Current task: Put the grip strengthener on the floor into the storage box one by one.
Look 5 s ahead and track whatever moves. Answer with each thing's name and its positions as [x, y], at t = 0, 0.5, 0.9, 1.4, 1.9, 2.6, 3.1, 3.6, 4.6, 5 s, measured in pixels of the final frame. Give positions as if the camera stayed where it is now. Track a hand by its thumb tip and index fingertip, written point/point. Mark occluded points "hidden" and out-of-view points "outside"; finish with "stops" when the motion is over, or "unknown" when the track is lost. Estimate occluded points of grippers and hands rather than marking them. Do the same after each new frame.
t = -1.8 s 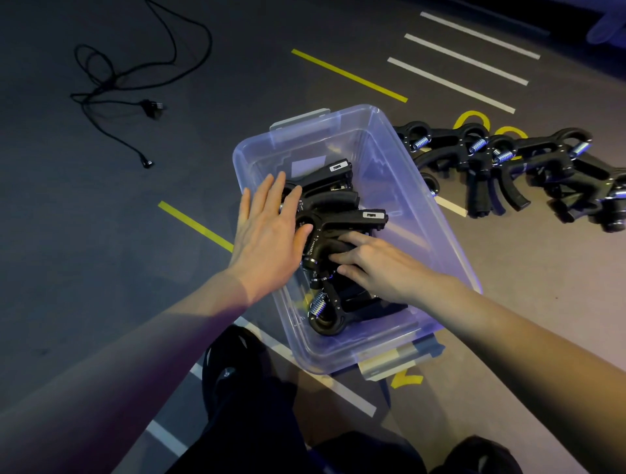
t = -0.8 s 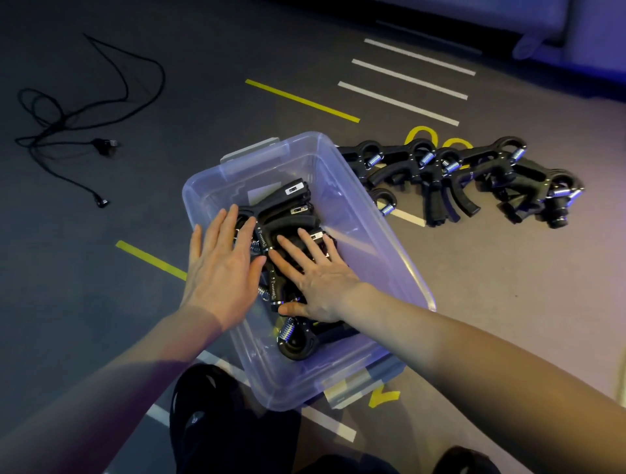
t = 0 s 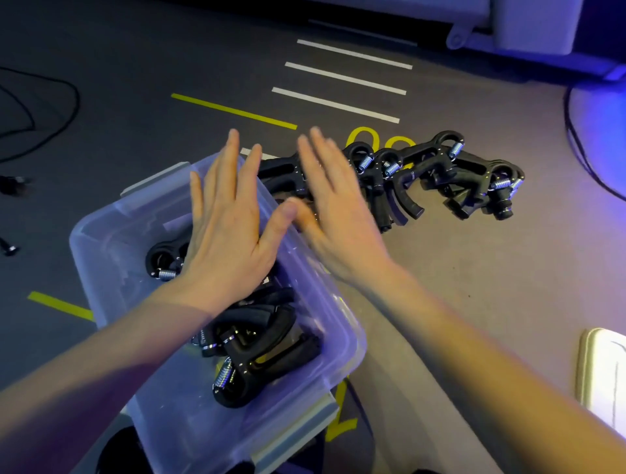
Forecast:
black grip strengthener: [356, 157] [356, 157] [340, 162] [348, 158] [350, 137] [195, 284] [202, 306] [226, 357] [235, 353] [237, 350]
left hand: [292, 197]/[256, 143] [321, 185]/[289, 152] [317, 188]/[293, 156] [315, 188]/[292, 156] [314, 155]/[292, 97] [184, 258]/[182, 258] [159, 302]/[148, 296] [188, 326]/[164, 278] stops
right hand: [291, 194]/[306, 140] [344, 167]/[356, 160] [334, 163]/[354, 157] [353, 174]/[357, 147] [356, 145]/[358, 109] [210, 328]/[205, 272] [187, 406]/[189, 363] [211, 410]/[240, 405] [212, 409]/[223, 360] [221, 379]/[238, 318]

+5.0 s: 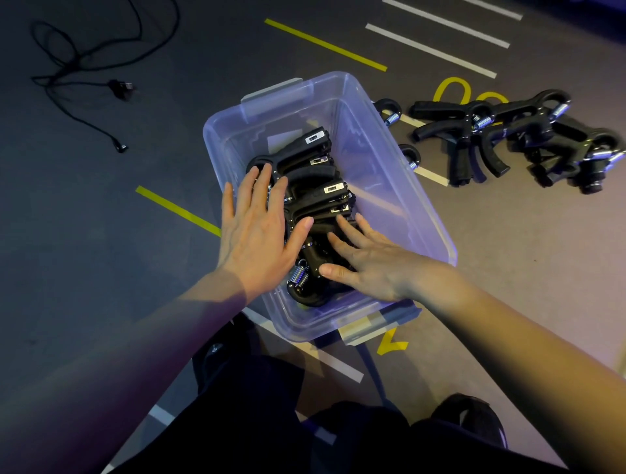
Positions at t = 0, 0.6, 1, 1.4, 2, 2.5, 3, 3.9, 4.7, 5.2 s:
black grip strengthener: [321, 258] [333, 272] stops
black grip strengthener: [454, 122] [454, 122] [454, 122] [454, 122] [454, 122] [456, 119] [477, 87] [326, 81] [258, 133] [283, 141]
left hand: [307, 212]/[279, 175] [308, 212]/[282, 177] [355, 177]/[325, 129] [427, 166]/[405, 119] [445, 130]/[419, 95] [447, 127]/[419, 96] [446, 127]/[418, 93] [348, 99]/[305, 34] [302, 143]/[231, 85] [290, 203]/[231, 114]
right hand: [319, 269]/[328, 230] [325, 268]/[340, 222] [361, 192]/[385, 131] [453, 140]/[479, 105] [465, 112]/[468, 116] [471, 110]/[476, 121] [472, 95]/[473, 77] [294, 130]/[303, 67] [291, 187]/[276, 192] [297, 182]/[306, 172]

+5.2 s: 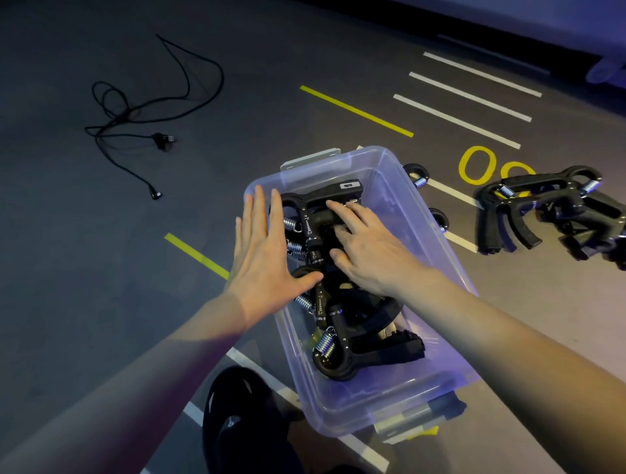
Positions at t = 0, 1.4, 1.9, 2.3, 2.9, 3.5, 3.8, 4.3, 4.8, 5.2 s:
black grip strengthener: [437, 221] [437, 221] [437, 221] [437, 221] [432, 222] [538, 175] [514, 164] [377, 208] [340, 242] [329, 244]
left hand: [323, 270]/[274, 184] [406, 236]/[358, 178] [502, 266]/[463, 197] [498, 264]/[466, 199] [496, 264]/[462, 208] [501, 245]/[489, 161] [449, 205]/[475, 115] [375, 241]/[351, 196] [339, 293]/[286, 201] [333, 293]/[303, 214]
right hand: [331, 248]/[338, 235] [422, 202]/[444, 150] [502, 242]/[522, 219] [432, 246]/[435, 224] [420, 248]/[417, 238] [509, 224]/[512, 198] [493, 248]/[469, 207] [396, 275]/[372, 242] [344, 284]/[344, 260] [324, 303]/[321, 281]

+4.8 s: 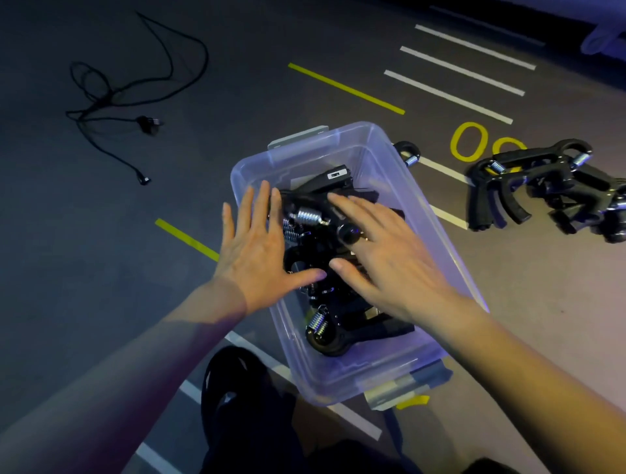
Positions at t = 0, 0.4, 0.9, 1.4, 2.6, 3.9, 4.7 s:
black grip strengthener: [328, 219] [318, 223] [321, 239] [322, 243] [332, 239] stops
left hand: [328, 270]/[273, 180] [323, 271]/[291, 193] [317, 263]/[287, 193] [308, 252]/[285, 193] [294, 244]/[280, 193] [434, 222]/[391, 163] [499, 220]/[462, 180]
right hand: [333, 260]/[333, 238] [315, 281]/[312, 260] [322, 267]/[316, 218] [334, 271]/[314, 216] [331, 262]/[323, 203] [439, 199]/[464, 147] [497, 207]/[492, 197]

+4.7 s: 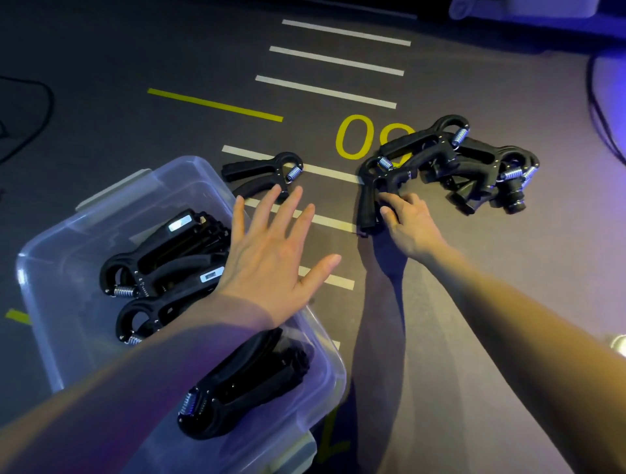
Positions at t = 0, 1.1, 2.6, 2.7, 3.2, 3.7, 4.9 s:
black grip strengthener: [379, 191] [172, 349] [233, 379] [229, 376] [254, 384] stops
black grip strengthener: [430, 145] [430, 145] [430, 145] [430, 145] [430, 145] [430, 145] [414, 150]
left hand: [338, 248]/[311, 199] [121, 384]/[105, 301] [200, 423]/[185, 333] [201, 424]/[183, 332] [203, 371]/[193, 295] [337, 277]/[316, 199] [346, 276]/[316, 233]
right hand: [384, 207]/[382, 194] [103, 424]/[123, 393] [185, 406]/[198, 331] [187, 405]/[209, 318] [188, 370]/[202, 299] [377, 205]/[398, 166] [402, 164]/[399, 158]

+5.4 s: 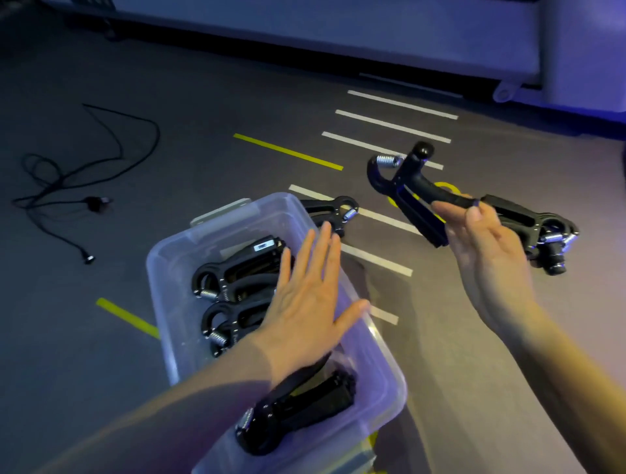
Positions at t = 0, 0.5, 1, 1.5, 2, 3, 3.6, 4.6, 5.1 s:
black grip strengthener: [411, 191] [226, 267] [227, 267] [230, 261] stops
black grip strengthener: [528, 244] [528, 244] [528, 244] [528, 244] [528, 244] [522, 248] [509, 250] [430, 219] [261, 299]
left hand: [360, 290]/[324, 220] [217, 300]/[173, 239] [226, 298]/[206, 253] [239, 304]/[223, 245] [254, 292]/[226, 250] [418, 298]/[384, 249] [426, 300]/[392, 234] [308, 313]/[275, 251] [230, 339]/[195, 268]
right hand: [462, 203]/[424, 204] [230, 286]/[238, 274] [242, 309]/[267, 288] [241, 281]/[248, 236] [243, 276]/[263, 229] [508, 238]/[509, 242] [516, 273]/[526, 259] [456, 264]/[438, 245] [236, 370]/[252, 338]

